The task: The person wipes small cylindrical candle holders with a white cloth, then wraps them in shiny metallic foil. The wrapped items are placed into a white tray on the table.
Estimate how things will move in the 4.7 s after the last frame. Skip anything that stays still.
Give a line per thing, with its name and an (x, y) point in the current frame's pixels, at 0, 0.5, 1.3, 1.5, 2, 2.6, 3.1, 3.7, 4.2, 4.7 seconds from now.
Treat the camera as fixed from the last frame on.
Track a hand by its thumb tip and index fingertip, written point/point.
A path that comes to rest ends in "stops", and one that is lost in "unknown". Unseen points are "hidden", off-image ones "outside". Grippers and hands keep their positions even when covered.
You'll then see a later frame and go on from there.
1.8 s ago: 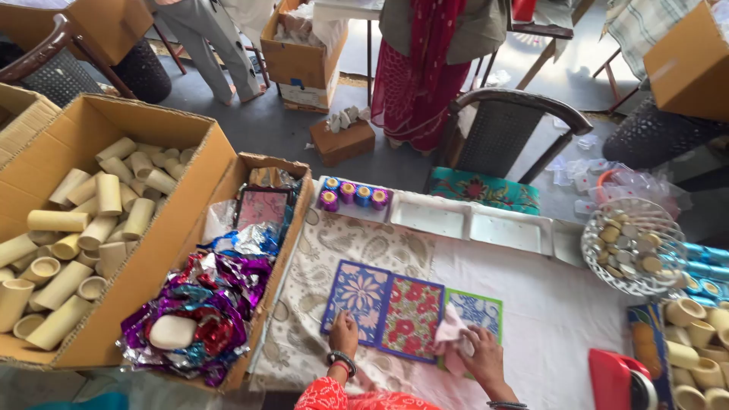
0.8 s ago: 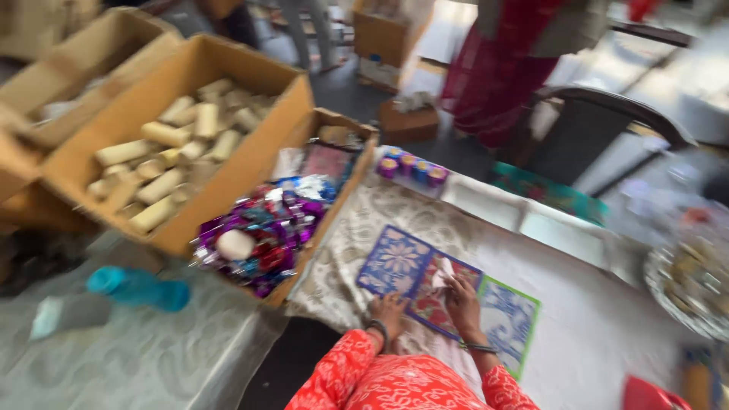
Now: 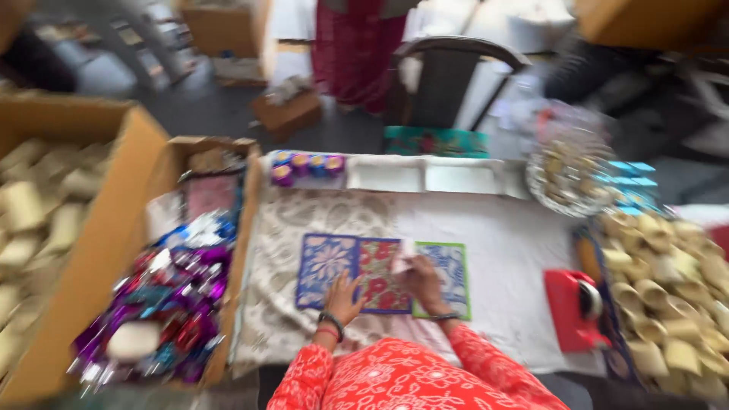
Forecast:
pale pinkish-white cloth: (403, 257) (488, 268) (476, 270) (476, 270) (476, 270) (454, 256) (413, 249) (411, 270) (422, 261) (411, 239)
small beige cylindrical candle holder: hidden hidden hidden (614, 257) (395, 274) (383, 253) (392, 249) (382, 253) (396, 251) (376, 254)
left hand: (364, 300)/(359, 275) (362, 309)/(359, 286) (368, 302)/(359, 282) (384, 281)/(370, 268) (382, 254)/(401, 270) (374, 246)/(385, 244) (373, 234)/(398, 231) (376, 233)/(386, 241) (411, 255)/(395, 243) (367, 235)/(378, 246)
right hand: (410, 269)/(406, 260) (465, 291)/(466, 274) (649, 291)/(659, 291) (603, 266)/(626, 261) (416, 282)/(418, 252) (452, 259)/(448, 248) (403, 228)/(393, 226) (404, 274)/(401, 254) (411, 241)/(403, 242) (399, 250)/(393, 235)

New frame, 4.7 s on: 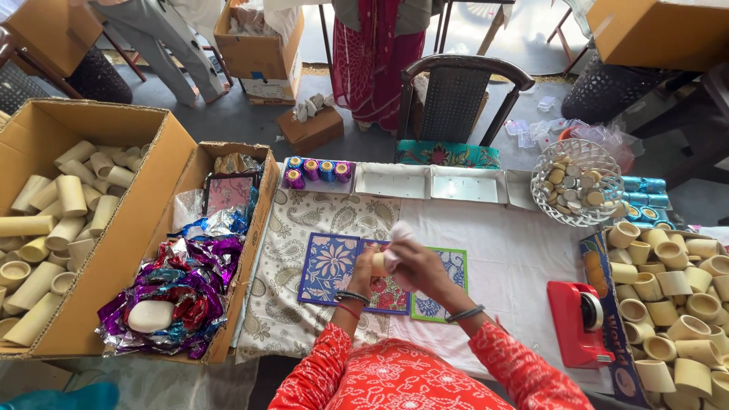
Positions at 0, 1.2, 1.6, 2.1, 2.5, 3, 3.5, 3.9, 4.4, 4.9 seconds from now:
pale pinkish-white cloth: (399, 243) (413, 271) (409, 268) (408, 270) (409, 266) (414, 264) (406, 248) (412, 259) (403, 262) (399, 277)
small beige cylindrical candle holder: (380, 263) (393, 255) (391, 258) (389, 259) (390, 259) (391, 259) (390, 253) (396, 259) (391, 263) (386, 263)
left hand: (374, 244)/(384, 256) (384, 246)/(394, 237) (382, 248)/(395, 253) (380, 249)/(391, 243) (382, 249)/(391, 242) (384, 251)/(392, 250) (385, 251)/(395, 248) (381, 248)/(398, 251) (377, 248)/(394, 252) (372, 248)/(383, 251)
right hand: (398, 259)/(393, 244) (404, 261)/(402, 254) (405, 259)/(404, 248) (400, 263)/(399, 253) (403, 260)/(402, 249) (404, 258)/(405, 250) (398, 263)/(398, 243) (414, 244)/(402, 243) (409, 255)/(405, 243) (398, 279)/(396, 261)

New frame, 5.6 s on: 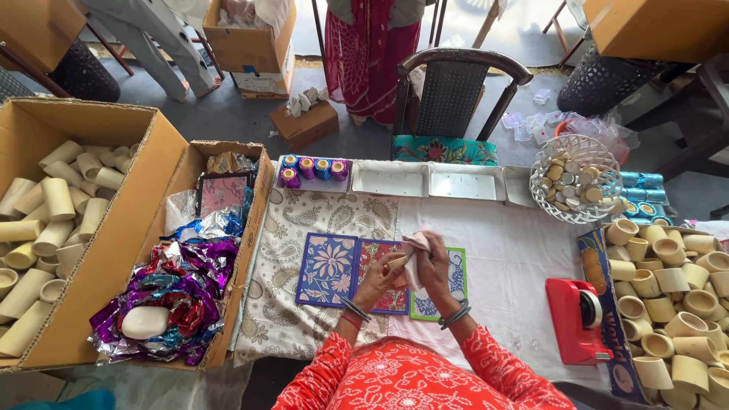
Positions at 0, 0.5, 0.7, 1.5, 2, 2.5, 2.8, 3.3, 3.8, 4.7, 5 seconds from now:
pale pinkish-white cloth: (415, 253) (421, 267) (418, 268) (429, 266) (412, 271) (410, 265) (421, 275) (424, 271) (413, 262) (416, 254) (408, 264)
left hand: (401, 264)/(406, 257) (414, 267)/(410, 252) (400, 251)/(393, 233) (416, 280)/(413, 243) (402, 256)/(394, 235) (406, 265)/(391, 232) (411, 265)/(394, 232) (407, 262)/(395, 233) (394, 249)/(396, 241) (400, 261)/(380, 234) (397, 272)/(390, 229)
right hand: (416, 245)/(413, 237) (416, 246)/(402, 242) (411, 251)/(405, 240) (413, 251)/(406, 242) (420, 252)/(408, 251) (415, 245)/(405, 237) (415, 262)/(404, 252) (423, 247)/(407, 247) (415, 243)/(407, 242) (414, 245)/(420, 236) (400, 262)/(400, 247)

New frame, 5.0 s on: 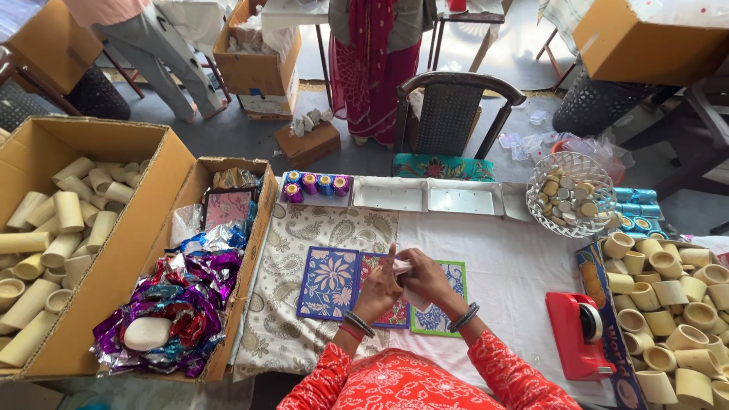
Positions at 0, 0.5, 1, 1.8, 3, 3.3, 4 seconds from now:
pale pinkish-white cloth: (408, 278) (413, 280) (412, 279) (418, 267) (405, 263) stops
left hand: (397, 286)/(390, 243) (390, 276)/(392, 255) (378, 253)/(398, 263) (393, 265)/(395, 243) (384, 251)/(392, 247) (384, 249)/(395, 258) (404, 265)/(395, 248)
right hand: (400, 276)/(400, 261) (411, 277)/(408, 264) (412, 271)/(408, 259) (412, 260)/(409, 256) stops

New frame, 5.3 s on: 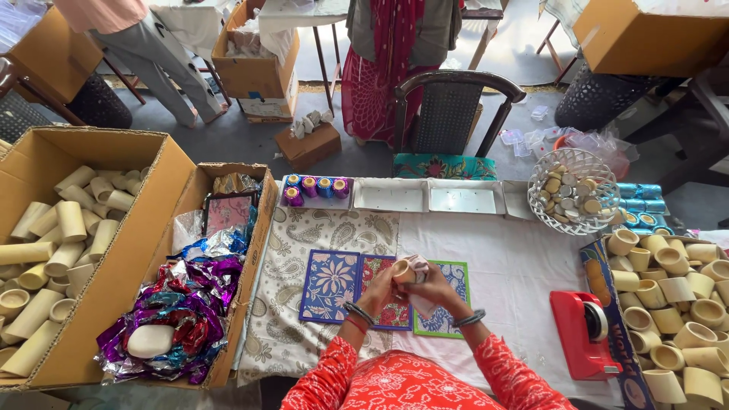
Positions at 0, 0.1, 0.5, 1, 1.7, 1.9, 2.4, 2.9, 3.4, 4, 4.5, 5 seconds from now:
pale pinkish-white cloth: (419, 277) (414, 272) (418, 273) (420, 269) (404, 279) (417, 278) (426, 264) (417, 273) (415, 285) (416, 274) (413, 276) (415, 270)
small beige cylindrical candle holder: (402, 271) (403, 265) (398, 261) (385, 260) (394, 276) (398, 276) (395, 269) (398, 272) (401, 272) (399, 268) (396, 277) (401, 271)
left hand: (395, 263)/(410, 271) (396, 256)/(407, 257) (407, 265)/(397, 254) (399, 263)/(380, 249) (407, 282)/(398, 264) (405, 284)/(398, 261) (404, 274)/(399, 263) (386, 254)/(398, 261) (388, 261)/(398, 264) (390, 254)/(399, 255) (380, 259)/(400, 267) (385, 259)/(398, 257)
right hand: (398, 287)/(399, 265) (394, 279)/(402, 257) (401, 273)/(406, 250) (413, 265)/(414, 260) (407, 282)/(406, 272) (414, 267)/(410, 269) (416, 266)/(418, 260) (399, 267)/(406, 262) (402, 281)/(406, 276) (402, 274)/(403, 271) (389, 281)/(392, 259) (399, 264)/(399, 255)

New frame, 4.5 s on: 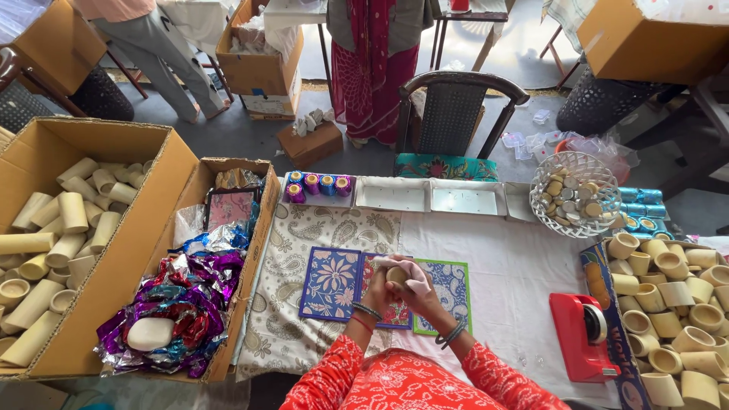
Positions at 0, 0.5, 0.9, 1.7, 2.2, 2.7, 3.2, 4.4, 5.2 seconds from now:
pale pinkish-white cloth: (413, 277) (416, 270) (422, 271) (428, 268) (407, 279) (422, 266) (432, 259) (437, 267) (418, 277)
small beige cylindrical candle holder: (396, 278) (402, 272) (399, 262) (391, 255) (396, 269) (394, 268) (396, 268) (386, 268) (404, 268)
left hand: (381, 260)/(401, 267) (386, 259)/(399, 257) (403, 262)/(393, 252) (402, 258)/(381, 245) (405, 271)/(385, 235) (412, 273)/(372, 235) (396, 261)/(389, 252) (369, 250)/(383, 255) (397, 264)/(409, 274)
right hand: (390, 281)/(393, 259) (400, 265)/(400, 256) (397, 278)/(406, 253) (407, 265)/(407, 268) (402, 281)/(397, 272) (400, 271)/(400, 269) (410, 260)/(415, 259) (418, 277)/(416, 275) (395, 286)/(406, 253)

